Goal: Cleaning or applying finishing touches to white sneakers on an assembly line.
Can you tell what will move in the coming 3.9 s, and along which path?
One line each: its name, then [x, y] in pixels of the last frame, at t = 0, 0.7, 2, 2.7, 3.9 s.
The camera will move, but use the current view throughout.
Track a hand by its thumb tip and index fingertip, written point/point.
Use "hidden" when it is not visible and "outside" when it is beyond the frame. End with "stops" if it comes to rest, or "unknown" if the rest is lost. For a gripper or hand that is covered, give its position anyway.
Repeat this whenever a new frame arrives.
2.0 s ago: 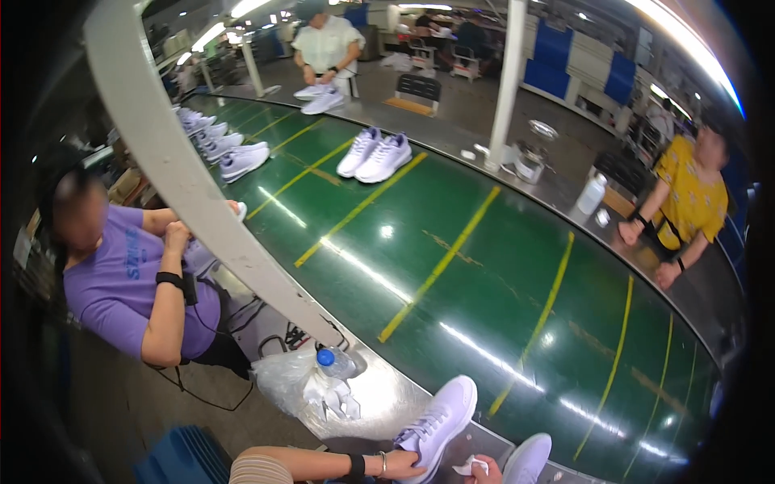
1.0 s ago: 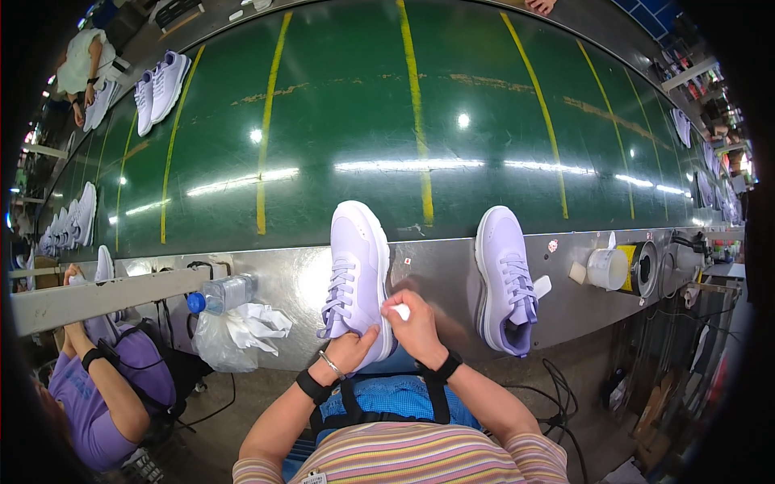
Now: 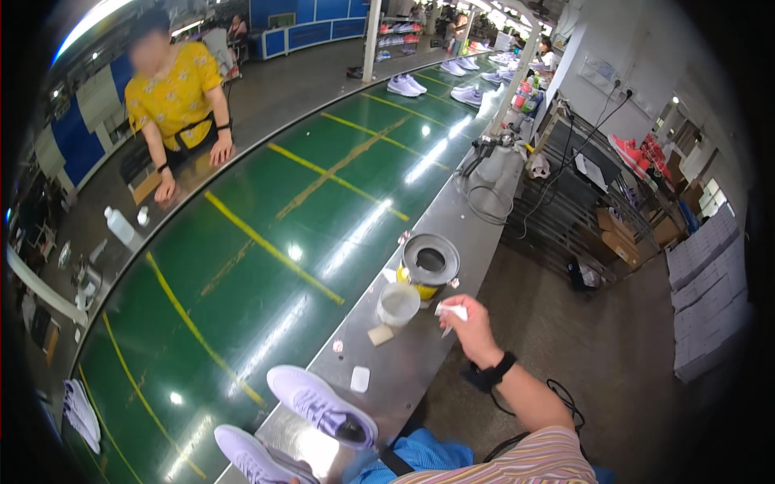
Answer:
lavender sneaker with white sole: [257, 460] [251, 468] [276, 480] [284, 478] [287, 478]
small white wiping cloth: [453, 311] [433, 261] [420, 392] [303, 475] outside
left hand: [288, 479]/[280, 480] [284, 478]/outside outside outside outside
right hand: [443, 313]/[443, 306] [436, 262]/[434, 259] [417, 400]/[414, 393] [299, 483]/[302, 477] outside

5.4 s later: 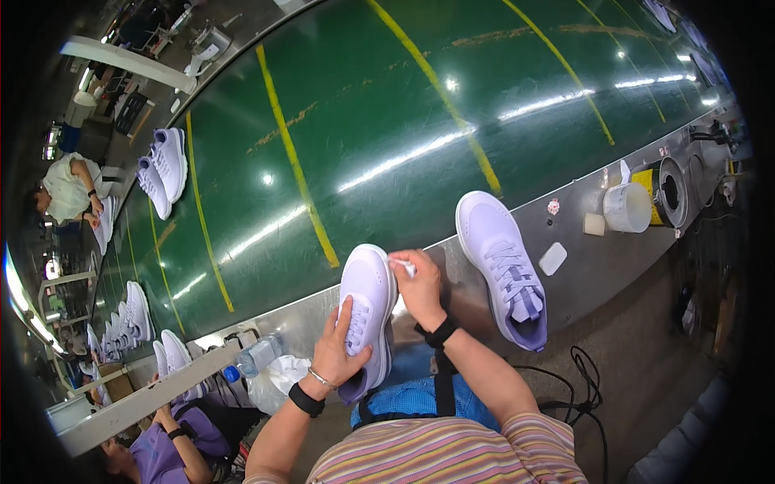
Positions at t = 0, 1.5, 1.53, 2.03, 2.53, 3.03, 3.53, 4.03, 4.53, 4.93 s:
small white wiping cloth: [404, 265] [407, 337] [404, 334] [409, 339] [400, 325] [403, 329] [402, 335] [409, 333] [402, 332] [401, 333]
left hand: [367, 350]/[345, 297] [365, 342]/[325, 305] stops
right hand: [393, 264]/[392, 258] [393, 342]/[400, 335] [392, 340]/[399, 334] [391, 338]/[399, 333] [387, 334]/[397, 330] [390, 337]/[399, 333] [387, 335]/[396, 331] [405, 332]/[398, 328] [392, 336]/[393, 326] [390, 338]/[396, 331]

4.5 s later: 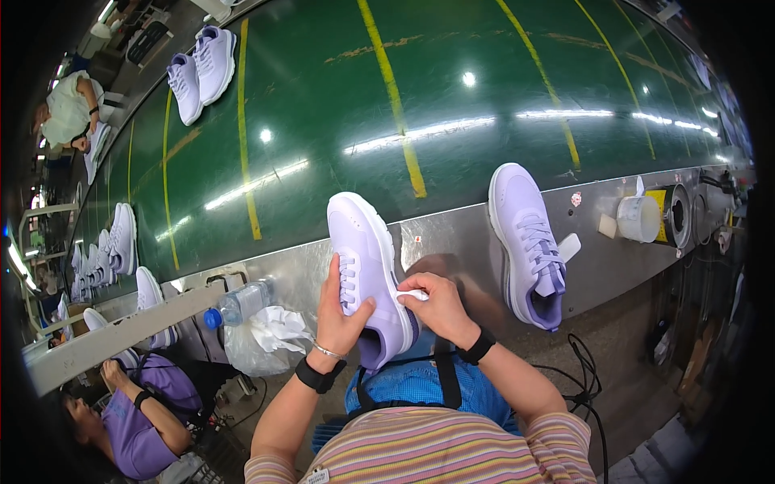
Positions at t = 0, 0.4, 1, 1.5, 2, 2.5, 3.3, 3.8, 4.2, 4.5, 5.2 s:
lavender sneaker with white sole: [368, 278] [368, 277] [369, 277] [369, 277] [367, 274] [371, 275] [377, 298] [356, 306] [341, 302] [389, 272] [390, 280]
lavender sneaker with white sole: [527, 246] [527, 246] [527, 246] [527, 246] [527, 246] [527, 246] [527, 246] [527, 246] [527, 246] [527, 246] [496, 257]
small white wiping cloth: [413, 294] [412, 295] [396, 299] [403, 298] [409, 298] [427, 304] [420, 282] [361, 291] [322, 296] [622, 276] [549, 282]
right hand: [402, 296]/[403, 286] [400, 298]/[406, 292] [396, 298]/[400, 292] [397, 295]/[400, 287] [397, 300]/[402, 295] [424, 303]/[425, 299] [426, 278]/[424, 271] [359, 293]/[359, 288] [327, 299]/[326, 290] [615, 266]/[618, 258] [551, 279]/[552, 274]

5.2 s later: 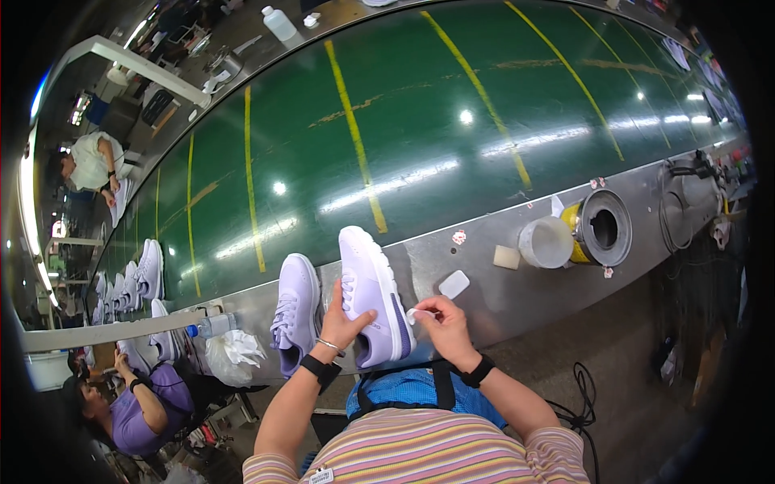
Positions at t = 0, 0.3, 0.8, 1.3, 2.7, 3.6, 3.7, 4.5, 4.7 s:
lavender sneaker with white sole: [295, 312] [295, 312] [295, 312] [295, 312] [313, 304] [305, 308] [303, 305] [288, 310] [293, 317]
lavender sneaker with white sole: [374, 296] [374, 296] [389, 295] [372, 316] [357, 306] stops
small white wiping cloth: [417, 316] [389, 272] [462, 229] [431, 326] [409, 342] [299, 333] [298, 331] [250, 298] [249, 266]
left hand: [371, 316]/[337, 284] [375, 318]/[339, 284] [372, 328]/[364, 289] [371, 341]/[386, 330] [302, 339]/[294, 320] [285, 343]/[296, 335] [284, 342]/[295, 333] [266, 348]/[280, 334] [268, 352]/[282, 339]
right hand: [418, 313]/[420, 309] [384, 271]/[386, 269] [463, 221]/[463, 217] [427, 325]/[428, 321] [409, 336]/[410, 331] [294, 335]/[296, 324] [294, 333]/[296, 320] [249, 299]/[249, 292] [247, 268]/[247, 262]

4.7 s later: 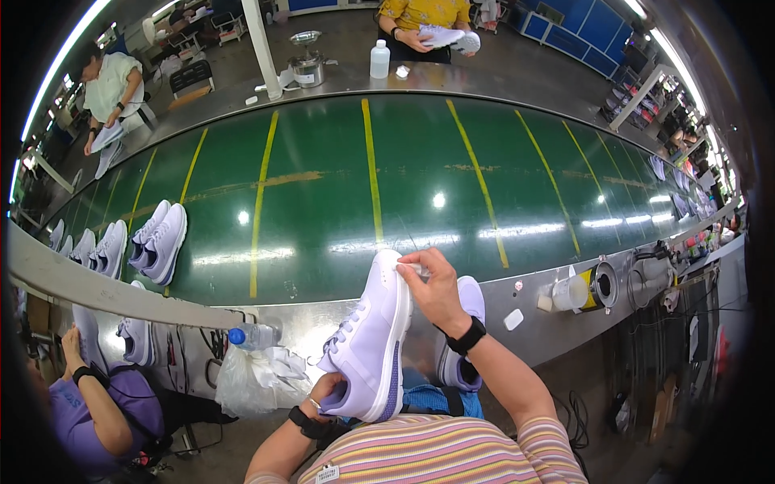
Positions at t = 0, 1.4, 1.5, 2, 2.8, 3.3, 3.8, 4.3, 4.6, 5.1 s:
lavender sneaker with white sole: [371, 339] [372, 307] [378, 314] [385, 332] [376, 343] [359, 348] [364, 342] stops
small white wiping cloth: [408, 267] [433, 305] [431, 307] [420, 277] [456, 321] [470, 363] [390, 297] stops
left hand: [347, 373]/[361, 360] [365, 357]/[320, 316] [372, 363]/[326, 322] [367, 387]/[334, 338] [356, 382]/[346, 344] [332, 381]/[331, 349] [387, 340]/[362, 298] [380, 346]/[364, 305] stops
right hand: [404, 269]/[406, 263] [436, 303]/[436, 296] [434, 304]/[434, 296] [408, 274]/[413, 266] [452, 318]/[452, 314] [466, 360]/[467, 357] [382, 297]/[383, 295] [383, 300]/[385, 298] [382, 301]/[384, 300] [383, 302]/[386, 305]

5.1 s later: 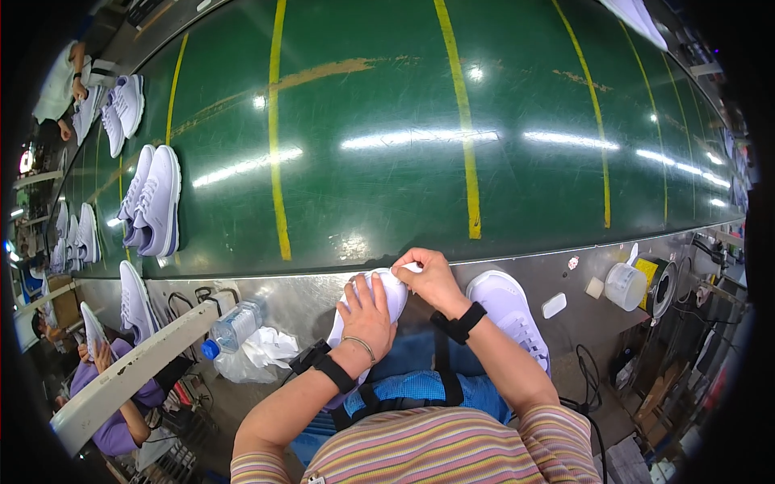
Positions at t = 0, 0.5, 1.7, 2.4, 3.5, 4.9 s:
lavender sneaker with white sole: [367, 324] [365, 323] [368, 284] [366, 299] [373, 313] hidden
small white wiping cloth: [411, 267] [410, 272] [617, 274] [628, 279] [419, 261] [412, 264]
left hand: [390, 326]/[370, 277] [390, 326]/[369, 277] [366, 292]/[353, 255] [371, 303]/[354, 255] [393, 317]/[373, 267] unknown
right hand: [397, 270]/[401, 272] [398, 274]/[400, 274] [620, 276]/[616, 275] [633, 283]/[631, 279] [400, 266]/[402, 265] [394, 269]/[395, 269]

